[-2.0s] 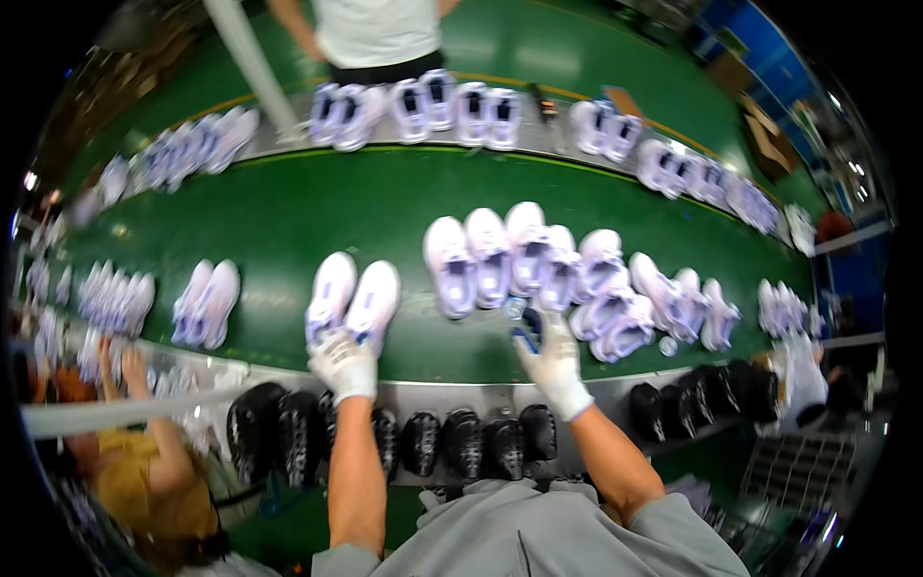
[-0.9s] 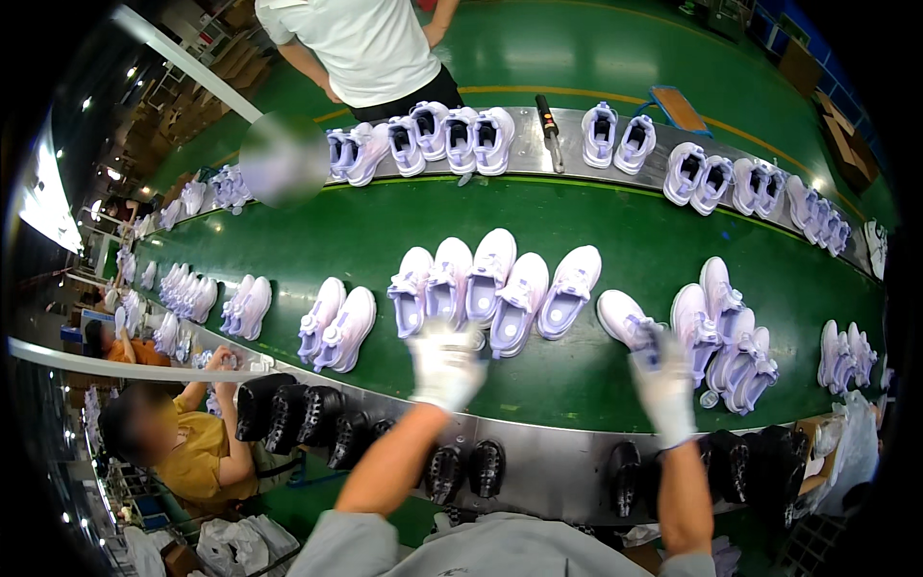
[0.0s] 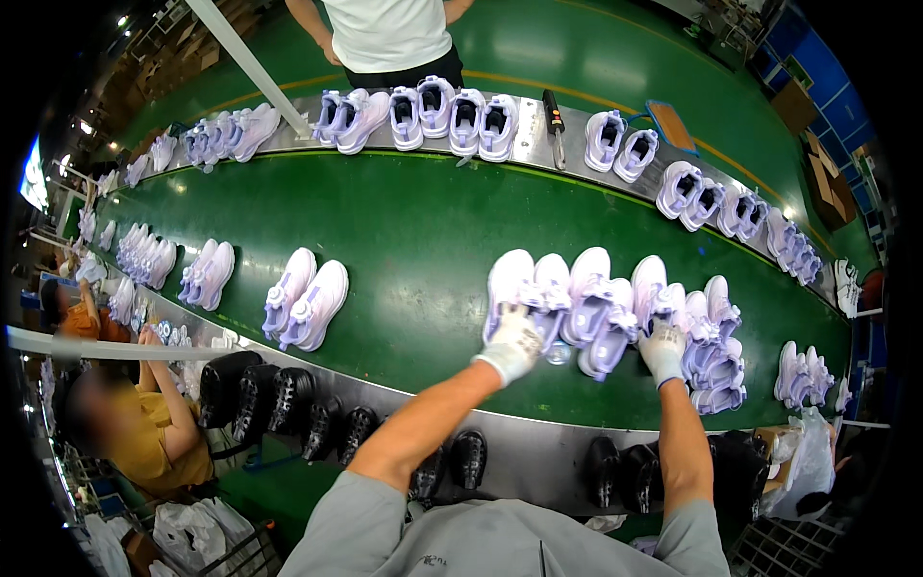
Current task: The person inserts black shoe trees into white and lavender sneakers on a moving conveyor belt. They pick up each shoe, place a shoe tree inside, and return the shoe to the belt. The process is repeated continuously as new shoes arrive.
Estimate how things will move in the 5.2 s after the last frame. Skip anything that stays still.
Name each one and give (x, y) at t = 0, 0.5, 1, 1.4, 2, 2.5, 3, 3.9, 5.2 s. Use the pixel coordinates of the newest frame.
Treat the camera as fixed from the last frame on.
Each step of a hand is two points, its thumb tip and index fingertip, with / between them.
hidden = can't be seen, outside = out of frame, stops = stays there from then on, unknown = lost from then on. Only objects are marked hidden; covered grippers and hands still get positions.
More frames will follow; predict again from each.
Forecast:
white and lavender sneaker: (508, 291) (478, 312) (458, 311) stops
white and lavender sneaker: (547, 299) (519, 321) (516, 320) (515, 329) (515, 329) (498, 317) (511, 316) (504, 307) (360, 362)
white and lavender sneaker: (649, 290) (631, 283) stops
white and lavender sneaker: (671, 309) (651, 318) stops
black perforated shoe tree: hidden hidden hidden (642, 476) (602, 438) (518, 369) (520, 342) hidden (484, 337)
black perforated shoe tree: hidden hidden hidden hidden hidden (290, 406) (290, 406) (290, 406) (429, 382)
left hand: (530, 346)/(530, 333) (503, 360)/(508, 320) (503, 297)/(499, 294) (481, 354)/(489, 334) (600, 448)/(602, 394) (501, 314)/(516, 292) (513, 331)/(526, 302) (515, 329)/(507, 317) (429, 352)/(427, 337)
right hand: (637, 333)/(653, 320) (544, 350)/(565, 316) (532, 300)/(535, 293) (648, 495)/(664, 491) (587, 483)/(604, 470) (536, 368)/(543, 378) (513, 357)/(535, 345) (523, 332)/(546, 315) (426, 408)/(451, 403)

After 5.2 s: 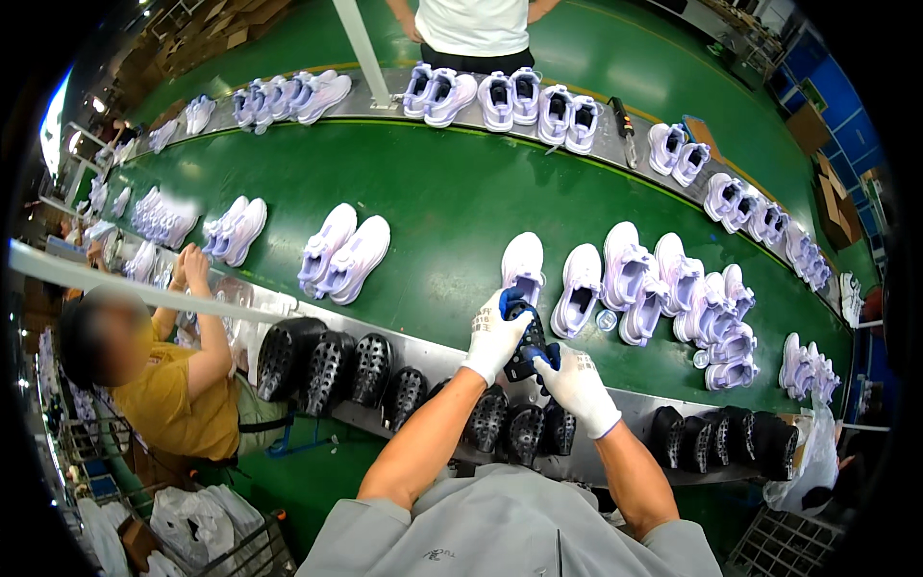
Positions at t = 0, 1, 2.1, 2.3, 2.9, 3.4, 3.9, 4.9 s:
white and lavender sneaker: (522, 270) (522, 274) (529, 290) (524, 291) (520, 287) (522, 285) (514, 284) (504, 282)
black perforated shoe tree: (525, 343) (527, 291) hidden hidden hidden hidden hidden hidden
left hand: (529, 314)/(524, 301) (522, 298)/(511, 266) (520, 329)/(525, 323) (525, 328)/(527, 320) (520, 316)/(511, 321) (515, 318)/(510, 324) (509, 314)/(502, 319) (507, 320)/(500, 325)
right hand: (531, 365)/(547, 363) (528, 298)/(549, 270) (551, 312)/(527, 299) (540, 307)/(515, 291) (546, 323)/(533, 293) (521, 304)/(533, 289) (517, 300)/(530, 287) (509, 303)/(510, 284)

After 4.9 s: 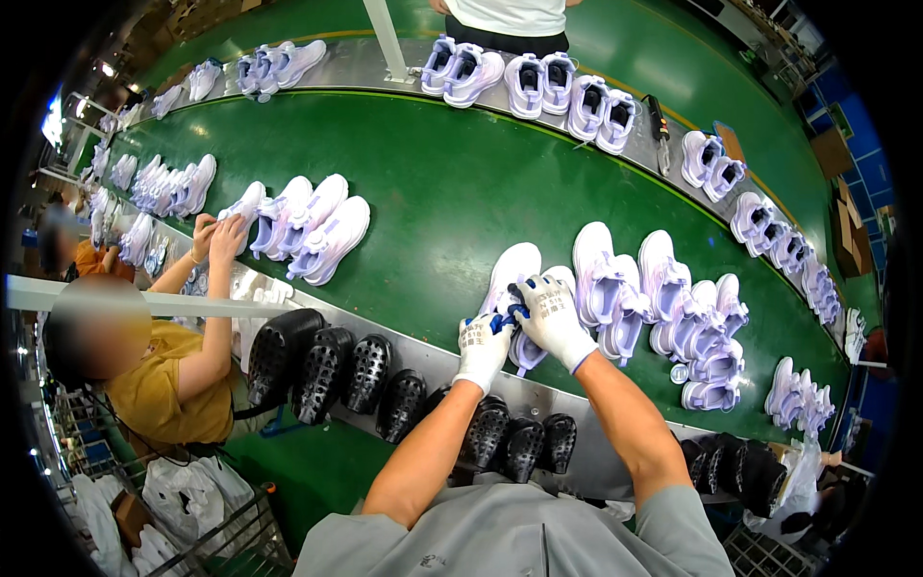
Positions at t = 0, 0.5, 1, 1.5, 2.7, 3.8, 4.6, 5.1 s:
white and lavender sneaker: (511, 283) (501, 280) (491, 277) (482, 276) (474, 270) (451, 269) stops
white and lavender sneaker: (542, 320) (542, 320) (542, 320) (542, 320) (542, 320) (505, 277) (543, 295) (537, 293)
white and lavender sneaker: (596, 271) (596, 271) (596, 271) (596, 271) (596, 271) (560, 252) (595, 271) (595, 271)
white and lavender sneaker: (622, 307) (622, 307) (622, 307) (622, 307) (622, 307) (592, 276) (631, 301) (631, 301)
left hand: (510, 324)/(502, 327) (505, 320)/(503, 329) (503, 318)/(500, 325) (503, 319)/(497, 321) (484, 312)/(479, 314) (498, 334)/(499, 318) (521, 352)/(524, 342) (520, 324)/(509, 329)
right hand: (515, 310)/(517, 289) (506, 305)/(522, 286) (500, 302)/(518, 288) (497, 304)/(507, 281) (490, 300)/(495, 274) (552, 314)/(563, 291) (545, 317)/(526, 295) (550, 345)/(539, 310)

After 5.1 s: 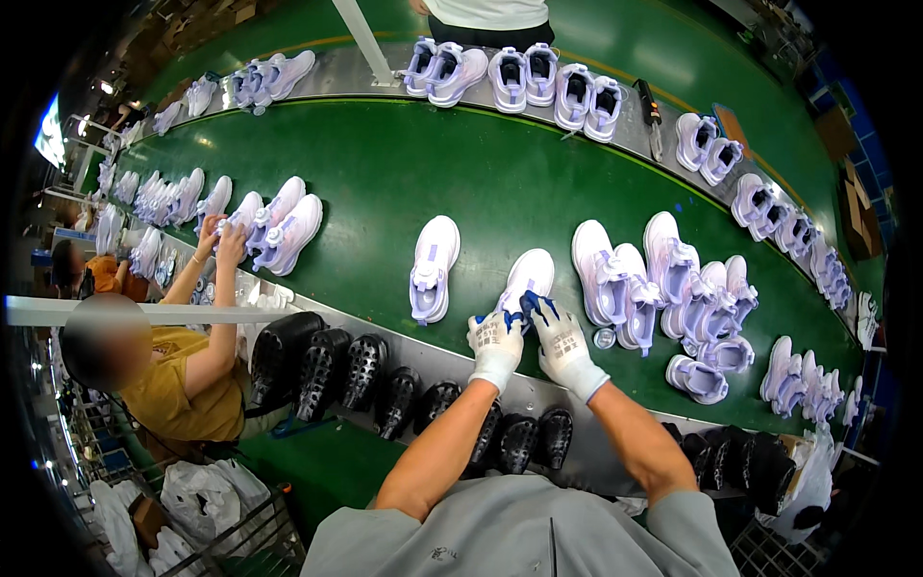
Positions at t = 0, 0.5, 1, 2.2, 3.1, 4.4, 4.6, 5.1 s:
white and lavender sneaker: (526, 288) (521, 288) (529, 289) (516, 287) (504, 285) (487, 282) (467, 276) (450, 279)
white and lavender sneaker: (697, 379) (697, 379) (697, 379) (697, 379) (697, 379) (697, 379) (697, 379) (669, 369)
left hand: (514, 319)/(505, 324) (517, 329)/(513, 331) (527, 330)/(524, 333) (515, 328)/(513, 334) (508, 322)/(507, 327) (483, 313)/(476, 313) (464, 307)/(451, 305) (608, 369)/(612, 342)
right hand: (544, 340)/(532, 305) (525, 314)/(539, 299) (524, 313)/(539, 300) (521, 319)/(531, 297) (506, 305)/(521, 284) (516, 305)/(518, 286) (564, 337)/(567, 314) (648, 363)/(642, 367)

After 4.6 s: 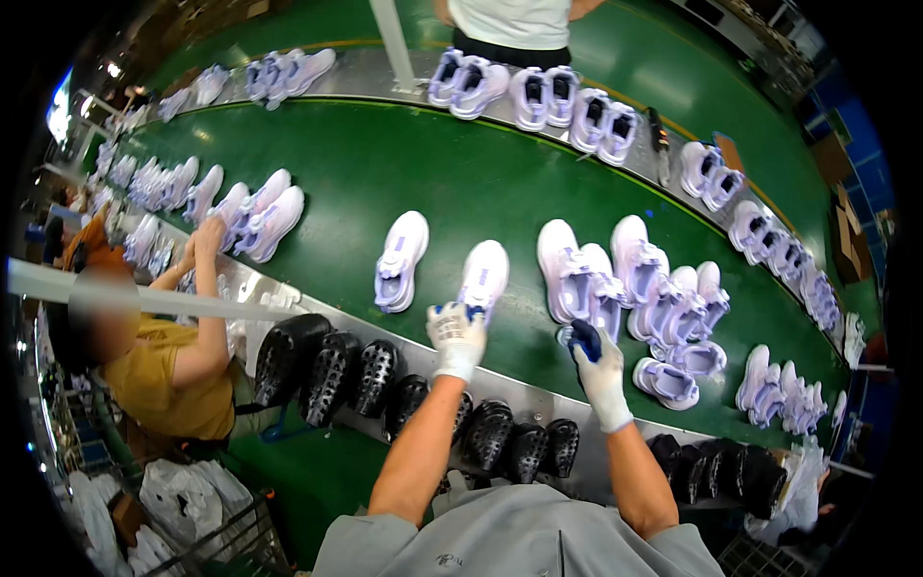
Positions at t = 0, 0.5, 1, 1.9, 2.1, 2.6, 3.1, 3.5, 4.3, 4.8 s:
white and lavender sneaker: (482, 286) (463, 286) stops
white and lavender sneaker: (562, 270) (562, 270) (562, 270) (562, 270) (562, 270) (562, 270) (526, 248) (588, 319) (582, 309) (557, 310)
white and lavender sneaker: (601, 291) (601, 291) (601, 291) (601, 291) (601, 291) (601, 291) (572, 282) (633, 356) (655, 372) (642, 367)
white and lavender sneaker: (636, 260) (636, 260) (636, 260) (636, 260) (625, 247) (642, 281) stops
white and lavender sneaker: (650, 299) (650, 299) (650, 299) (650, 299) (646, 288) (657, 318) stops
white and lavender sneaker: (678, 304) (678, 304) (678, 304) (678, 304) (678, 304) (704, 322) (689, 313) stops
white and lavender sneaker: (711, 294) (711, 294) (711, 294) (725, 333) (715, 333) (725, 345) (703, 334) stops
white and lavender sneaker: (694, 356) (694, 356) (694, 356) (740, 346) (734, 335) stops
white and lavender sneaker: (665, 382) (675, 381) (699, 366) (756, 367) (742, 375) stops
left hand: (475, 315)/(461, 313) (614, 378)/(618, 352) (609, 364)/(615, 340) (691, 382)/(702, 360) (617, 316)/(627, 295) (643, 348)/(653, 340) (563, 342)/(556, 307) (608, 393)/(615, 363) (636, 387)/(649, 370) (674, 459)/(692, 411)
right hand: (575, 347)/(578, 325) (647, 373)/(640, 377) (680, 377)/(689, 386) (729, 379)/(743, 367) (662, 372)/(677, 347) (689, 359)/(698, 348) (654, 377)/(668, 351) (627, 377)/(641, 350) (691, 502)/(705, 501) (671, 489)/(688, 480)

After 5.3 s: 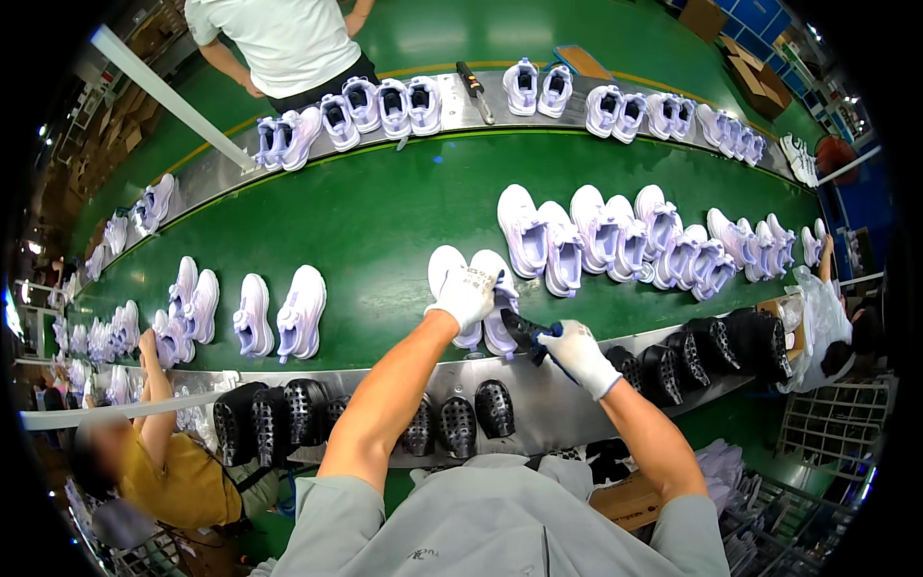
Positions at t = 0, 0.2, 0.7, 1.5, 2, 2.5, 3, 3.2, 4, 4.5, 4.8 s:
white and lavender sneaker: (450, 288) (450, 288) (450, 288) (450, 288) (450, 288) (450, 288) (439, 289) (425, 293) (410, 291) stops
white and lavender sneaker: (495, 296) (489, 282) (483, 276) (465, 285) (465, 285) (465, 285) (465, 285) (465, 285) (441, 295) (436, 309) (436, 309)
black perforated shoe tree: (525, 335) (502, 315) hidden hidden hidden hidden hidden hidden hidden hidden hidden
black perforated shoe tree: (306, 413) (306, 413) (306, 413) (306, 413) (348, 430) (440, 370) hidden hidden hidden hidden hidden
left hand: (490, 297)/(495, 275) (492, 300)/(501, 269) (487, 301)/(481, 275) (314, 448)/(286, 441) (361, 463)/(333, 457) (419, 350)/(411, 323) (433, 293)/(437, 277) (426, 319)/(409, 277) (407, 333)/(397, 316) (413, 340)/(411, 324) (414, 331)/(403, 329)
right hand: (530, 338)/(545, 338) (501, 325)/(522, 306) (505, 306)/(520, 283) (437, 385)/(431, 371) (437, 405)/(432, 382) (444, 395)/(450, 378) (443, 314)/(461, 308) (441, 323)/(456, 293) (442, 292)/(431, 266) (416, 315)/(392, 296) (420, 317)/(397, 303)

